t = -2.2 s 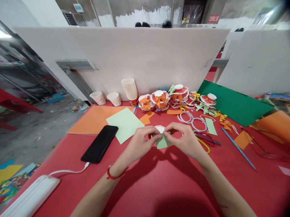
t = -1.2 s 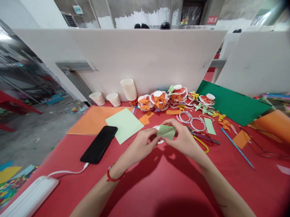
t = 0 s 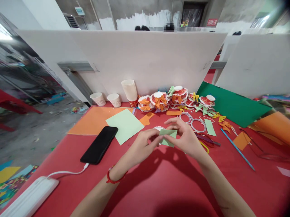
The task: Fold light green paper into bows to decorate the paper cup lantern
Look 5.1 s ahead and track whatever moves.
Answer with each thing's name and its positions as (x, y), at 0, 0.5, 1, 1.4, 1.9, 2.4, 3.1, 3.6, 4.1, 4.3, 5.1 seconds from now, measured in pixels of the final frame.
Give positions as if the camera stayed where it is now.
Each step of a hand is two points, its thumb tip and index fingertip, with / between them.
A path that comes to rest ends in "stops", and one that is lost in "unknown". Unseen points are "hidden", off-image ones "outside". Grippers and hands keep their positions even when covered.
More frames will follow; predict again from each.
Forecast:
small folded light green paper: (168, 137) (163, 134) (165, 133) (165, 132) (163, 133) (161, 134) (159, 132) (158, 129) (157, 132) (157, 132) (161, 128)
left hand: (163, 136)/(161, 144) (162, 134)/(157, 141) (161, 133)/(156, 143) (162, 132)/(154, 141) (159, 129)/(157, 137) (162, 131)/(159, 135) (158, 126)/(154, 130) (161, 130)/(155, 140) (159, 132)/(154, 143) (160, 131)/(156, 142) (161, 139)/(158, 131)
right hand: (164, 136)/(164, 125) (169, 129)/(174, 125) (162, 137)/(163, 127) (162, 140)/(165, 129) (164, 133)/(168, 139) (166, 130)/(168, 137) (164, 141)/(167, 138) (160, 142)/(161, 144) (165, 138)/(163, 136) (164, 140)/(162, 140) (163, 138)/(166, 137)

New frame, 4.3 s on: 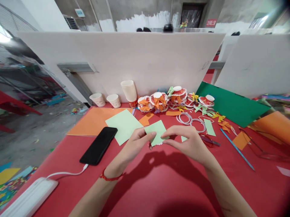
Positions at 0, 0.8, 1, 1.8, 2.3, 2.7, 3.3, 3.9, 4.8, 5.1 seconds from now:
small folded light green paper: (156, 133) (159, 128) (159, 128) (158, 137) (156, 132) (160, 126) stops
left hand: (159, 132)/(154, 142) (159, 139)/(157, 131) (159, 138)/(156, 125) (158, 134)/(157, 140) (153, 123)/(148, 116) (159, 138)/(161, 134) (161, 139)/(162, 141) (161, 137)/(157, 139) stops
right hand: (163, 140)/(160, 140) (162, 138)/(164, 137) (162, 138)/(165, 138) (165, 135)/(166, 135) (164, 142)/(157, 141) (163, 138)/(159, 138) (161, 140)/(162, 141) (161, 138)/(164, 137) (162, 137)/(167, 140) (162, 137)/(168, 140)

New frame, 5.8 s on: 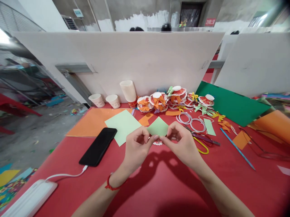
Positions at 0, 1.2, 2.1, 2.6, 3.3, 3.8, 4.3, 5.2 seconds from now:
small folded light green paper: (159, 128) (161, 144) (159, 154) (161, 158) (158, 155) (165, 150) (162, 147) (165, 147)
left hand: (157, 135)/(145, 144) (158, 141)/(164, 143) (157, 146)/(163, 152) (158, 146)/(163, 151) (152, 145)/(158, 152) (150, 140)/(156, 144) (157, 141)/(160, 145) (158, 140)/(160, 145)
right hand: (160, 137)/(169, 137) (164, 138)/(163, 142) (163, 142)/(163, 149) (166, 146)/(167, 152) (170, 142)/(172, 143) (171, 139)/(174, 146) (172, 138)/(172, 143) (162, 140)/(163, 144)

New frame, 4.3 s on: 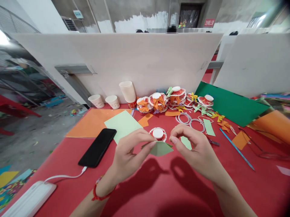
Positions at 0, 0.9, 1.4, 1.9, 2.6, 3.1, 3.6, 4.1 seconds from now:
small folded light green paper: (160, 148) (164, 148) (162, 149) (158, 154) (155, 147) stops
left hand: (155, 142)/(158, 145) (157, 141)/(159, 146) (158, 137)/(157, 142) (163, 139)/(163, 139) (152, 144)/(156, 142) (154, 146)/(158, 146) (153, 148)/(160, 149) (149, 150)/(157, 153)
right hand: (170, 138)/(170, 144) (161, 141)/(161, 145) (166, 138)/(174, 151) (163, 135)/(161, 140) (162, 144)/(154, 141) (162, 144)/(154, 143) (166, 145)/(155, 147) (166, 145)/(158, 148)

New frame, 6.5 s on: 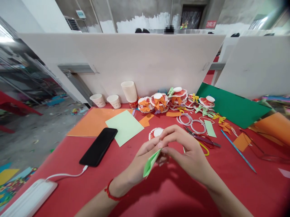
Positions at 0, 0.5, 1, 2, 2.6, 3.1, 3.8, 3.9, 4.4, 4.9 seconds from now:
small folded light green paper: (152, 162) (160, 151) (161, 154) (163, 144) (161, 141) (162, 145) (155, 142) (157, 145) (158, 149) (161, 146)
left hand: (165, 141)/(169, 156) (164, 142)/(164, 150) (164, 143)/(162, 149) (162, 142)/(164, 138) (161, 146)/(164, 142) (159, 145)/(161, 148) (156, 147)/(159, 156) (157, 151)/(164, 154) (168, 154)/(164, 137) (155, 150)/(163, 144)
right hand: (162, 144)/(161, 150) (166, 142)/(169, 144) (165, 144)/(166, 150) (159, 147)/(172, 154) (158, 151)/(168, 160) (163, 142)/(161, 138) (166, 141)/(156, 143) (167, 142)/(159, 143) (166, 141)/(160, 145) (164, 147)/(162, 149)

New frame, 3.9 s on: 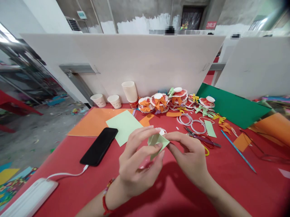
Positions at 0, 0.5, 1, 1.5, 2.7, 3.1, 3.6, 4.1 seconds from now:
small folded light green paper: (158, 144) (159, 148) (161, 145) (160, 153) (157, 159) (160, 154) (161, 152) (160, 147)
left hand: (158, 150)/(164, 153) (168, 153)/(164, 136) (156, 149)/(164, 143) (156, 142)/(162, 140) (156, 143)/(162, 152) (156, 147)/(163, 153) (158, 140)/(162, 147) (158, 142)/(161, 140)
right hand: (168, 141)/(160, 142) (167, 140)/(161, 144) (165, 146)/(162, 148) (164, 142)/(163, 146) (172, 151)/(158, 148) (163, 146)/(163, 151) (170, 140)/(169, 143) (164, 143)/(157, 139)

